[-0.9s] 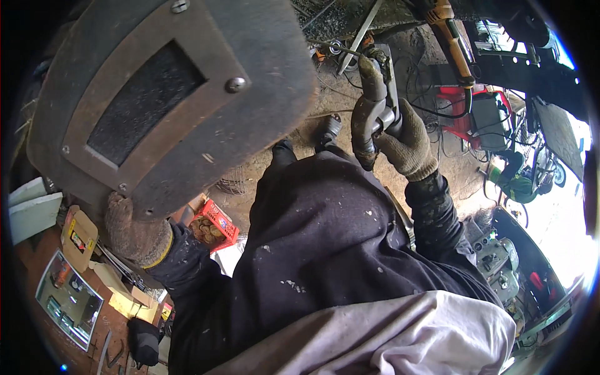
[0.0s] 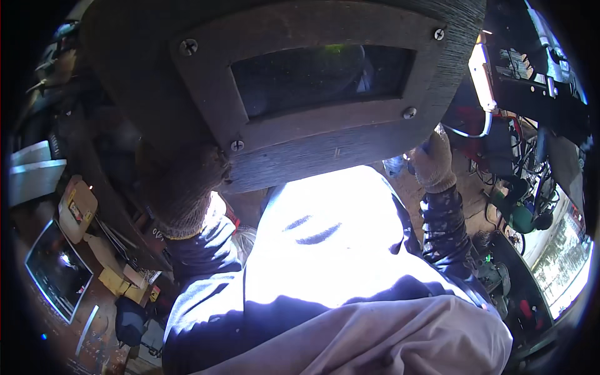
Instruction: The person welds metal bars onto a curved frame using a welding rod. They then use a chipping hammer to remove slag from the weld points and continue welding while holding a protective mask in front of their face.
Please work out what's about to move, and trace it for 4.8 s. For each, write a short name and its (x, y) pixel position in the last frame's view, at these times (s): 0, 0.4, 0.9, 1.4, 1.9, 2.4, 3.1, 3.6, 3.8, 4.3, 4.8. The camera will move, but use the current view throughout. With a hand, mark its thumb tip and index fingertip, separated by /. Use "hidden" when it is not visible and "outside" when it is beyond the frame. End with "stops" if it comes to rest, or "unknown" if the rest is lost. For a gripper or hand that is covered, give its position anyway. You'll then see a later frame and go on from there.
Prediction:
dark handheld welding mask: (305, 84) (302, 87) (295, 82) (130, 112) (139, 102) (175, 81) (311, 91) (305, 96) (304, 96) (273, 95) (121, 107)
electrode holder with welding rod: (394, 163) (393, 164) (392, 163) (421, 116) (403, 116) (395, 110) hidden hidden hidden (396, 160) (417, 114)
left hand: (161, 149)/(169, 123) (159, 150)/(168, 125) (156, 152)/(166, 127) (117, 188)/(105, 187) (102, 191)/(100, 173) (119, 177)/(114, 153) (195, 167)/(186, 135) (187, 167)/(180, 134) (183, 163)/(177, 131) (156, 170)/(151, 140) (97, 198)/(87, 181)
right hand: (403, 142)/(405, 120) (399, 137)/(403, 113) (405, 140)/(404, 118) (412, 144)/(420, 110) (393, 147)/(400, 120) (388, 138)/(399, 116) (398, 134)/(402, 108) (390, 136)/(399, 106) (389, 138)/(396, 110) (400, 136)/(406, 113) (402, 140)/(413, 112)

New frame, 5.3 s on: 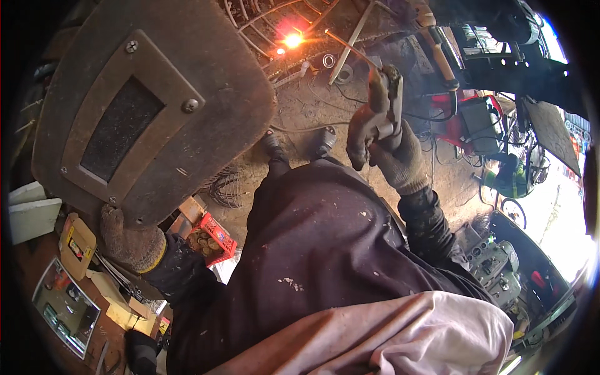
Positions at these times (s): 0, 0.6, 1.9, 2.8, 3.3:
dark handheld welding mask: (136, 120) (180, 99) (285, 98) (199, 114) (312, 134)
electrode holder with welding rod: (377, 111) (358, 98) hidden (395, 100) (431, 109)
left hand: (103, 206)/(97, 184) (130, 196)/(132, 175) (176, 187)/(168, 148) (147, 172)/(135, 156) (262, 181)/(267, 154)
right hand: (372, 149)/(378, 124) (358, 131)/(370, 109) (370, 135)/(369, 121) (377, 134)/(383, 116) (395, 126)/(394, 107)

